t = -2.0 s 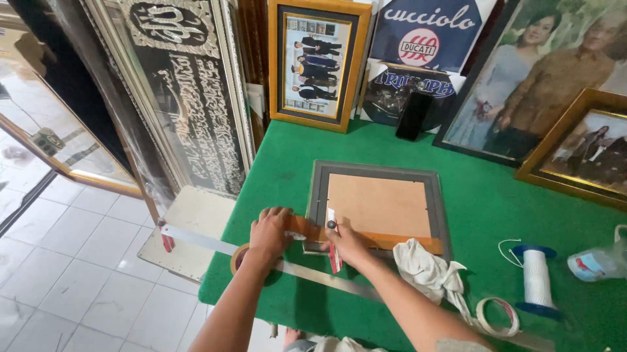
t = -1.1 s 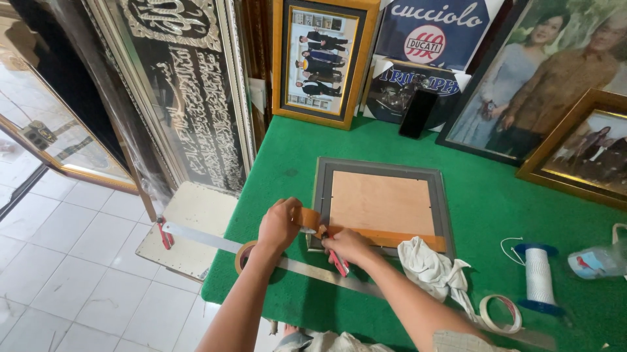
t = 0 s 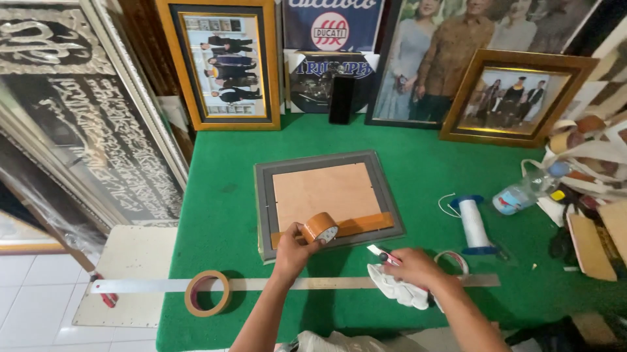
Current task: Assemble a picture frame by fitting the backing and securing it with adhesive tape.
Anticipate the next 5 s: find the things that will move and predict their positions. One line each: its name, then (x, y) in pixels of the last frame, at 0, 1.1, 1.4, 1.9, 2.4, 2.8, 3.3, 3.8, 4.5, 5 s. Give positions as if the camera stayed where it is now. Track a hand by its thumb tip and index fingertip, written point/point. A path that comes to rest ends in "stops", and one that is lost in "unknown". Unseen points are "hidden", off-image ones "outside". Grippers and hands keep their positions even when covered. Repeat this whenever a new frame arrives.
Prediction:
orange-brown tape roll: (320, 229) (413, 226) (429, 207) (438, 206) stops
tan paper tape roll: (208, 293) (208, 293) (208, 293) (208, 291) (235, 267) (272, 244) (312, 247) (321, 244) (322, 250) (261, 243)
red utility knife: (387, 257) (439, 249) (454, 246) stops
left hand: (324, 242)/(311, 235) (384, 261)/(372, 233) (378, 257)/(368, 235) (252, 281)/(238, 261) (236, 277)/(227, 265) (269, 255)/(262, 246) (313, 251)/(306, 239) (329, 252)/(322, 240) (331, 265)/(319, 243) (276, 260)/(265, 236)
right hand: (381, 268)/(387, 272) (422, 215)/(424, 226) (414, 215)/(449, 201) (392, 212)/(408, 193) (251, 264)/(247, 246) (274, 249)/(271, 233) (315, 247)/(316, 231) (328, 249)/(322, 230) (329, 241)/(331, 227) (376, 215)/(385, 204)

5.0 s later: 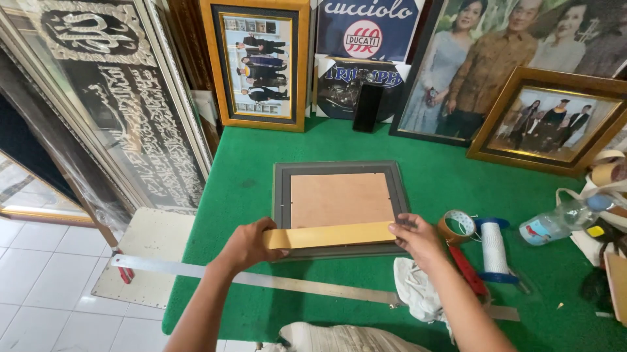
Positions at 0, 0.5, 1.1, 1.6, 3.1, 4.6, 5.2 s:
tan paper tape roll: (270, 240) (251, 240) (257, 245) (252, 246) stops
left hand: (283, 258)/(275, 233) (264, 240)/(253, 232) (271, 242)/(270, 230) (266, 242)/(273, 235) (261, 244)/(272, 236) (269, 243)/(276, 237) (267, 242)/(275, 237)
right hand: (389, 225)/(400, 216) (411, 233)/(423, 221) (416, 243)/(429, 225) (413, 242)/(424, 224) (417, 230)/(429, 215) (415, 244)/(424, 231) (413, 244)/(423, 233)

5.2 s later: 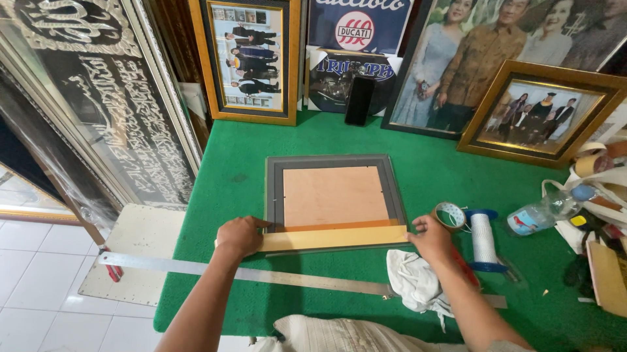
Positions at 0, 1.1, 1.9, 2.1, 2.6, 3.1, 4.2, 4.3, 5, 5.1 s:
white cloth rag: (415, 281) (415, 281) (411, 283) (410, 283) (374, 274) (398, 284) (385, 285) (384, 283) (396, 281) (380, 276)
right hand: (405, 236)/(414, 225) (406, 235)/(413, 225) (389, 255)/(400, 248) (399, 269)/(392, 260) (334, 256)/(334, 235) (369, 254)/(361, 233) (353, 255)/(346, 233) (348, 256)/(341, 235) (362, 245)/(360, 225) (340, 249)/(335, 230)

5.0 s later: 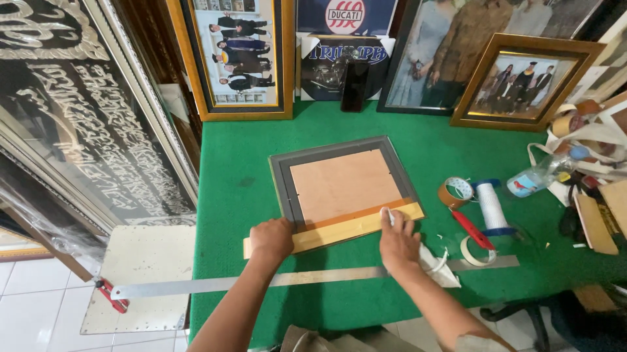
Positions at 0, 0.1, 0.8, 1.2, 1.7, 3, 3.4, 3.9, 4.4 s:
white cloth rag: (428, 261) (414, 259) (447, 258) (447, 255) (442, 266) (377, 266) (377, 264) (359, 257) (359, 263)
right hand: (392, 233)/(384, 213) (372, 240)/(361, 222) (417, 235)/(411, 212) (425, 231)/(420, 210) (405, 238)/(397, 217) (335, 255)/(319, 235) (335, 262)/(316, 244) (301, 251)/(299, 246) (303, 258)/(291, 251)

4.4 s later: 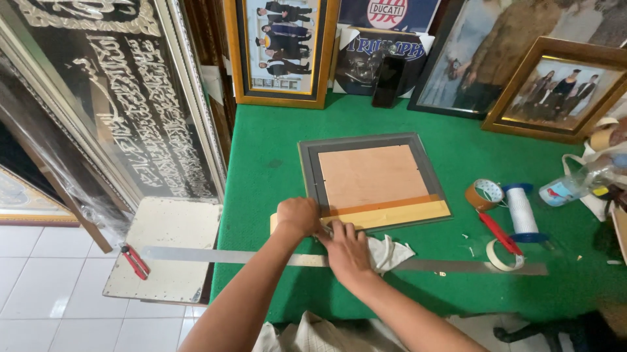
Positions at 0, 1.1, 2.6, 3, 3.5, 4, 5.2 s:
tan paper tape roll: (282, 223) (281, 225) (299, 222) stops
red utility knife: (499, 233) (499, 233) (499, 233) (499, 233) (491, 224) (392, 229) (327, 254)
white cloth rag: (384, 252) (395, 260) (473, 256) (489, 252) (477, 250) stops
left hand: (318, 217)/(310, 217) (313, 214)/(308, 217) (403, 233)/(415, 206) (443, 247)/(430, 211) (435, 252)/(426, 213) (312, 201)/(319, 192) (310, 199)/(306, 195)
right hand: (328, 241)/(316, 233) (351, 236)/(342, 218) (439, 229)/(427, 209) (462, 232)/(454, 205) (497, 231)/(501, 217) (390, 218)/(391, 225) (313, 240)/(324, 243)

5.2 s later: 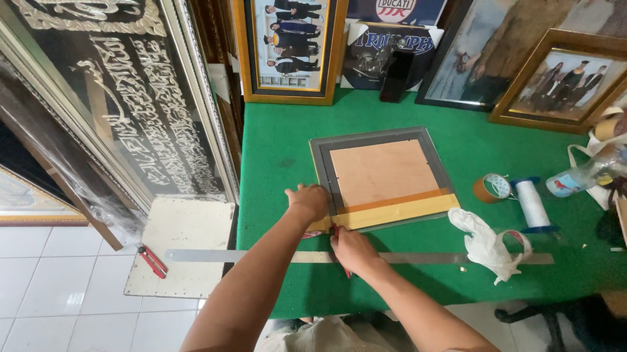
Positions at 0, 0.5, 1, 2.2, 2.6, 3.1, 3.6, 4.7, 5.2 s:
tan paper tape roll: (312, 226) (314, 228) (313, 229) (292, 226) stops
red utility knife: (341, 251) (343, 256) (349, 251) (416, 250) stops
white cloth rag: (484, 244) (484, 244) (484, 244) (484, 244) (484, 244) (483, 251) (457, 240) (448, 250) (439, 251)
left hand: (324, 200)/(318, 195) (326, 197)/(318, 195) (325, 203)/(317, 199) (362, 223)/(348, 206) (345, 206)/(321, 198) (415, 239)/(403, 209) (419, 248)/(403, 210) (411, 246)/(405, 212) (412, 249)/(403, 214)
right hand: (329, 239)/(338, 241) (333, 246)/(342, 248) (339, 243)/(347, 248) (416, 199)/(411, 197) (434, 187)/(440, 177) (470, 225)/(457, 223) (409, 218)/(402, 205) (420, 220)/(404, 213) (426, 214)/(409, 206)

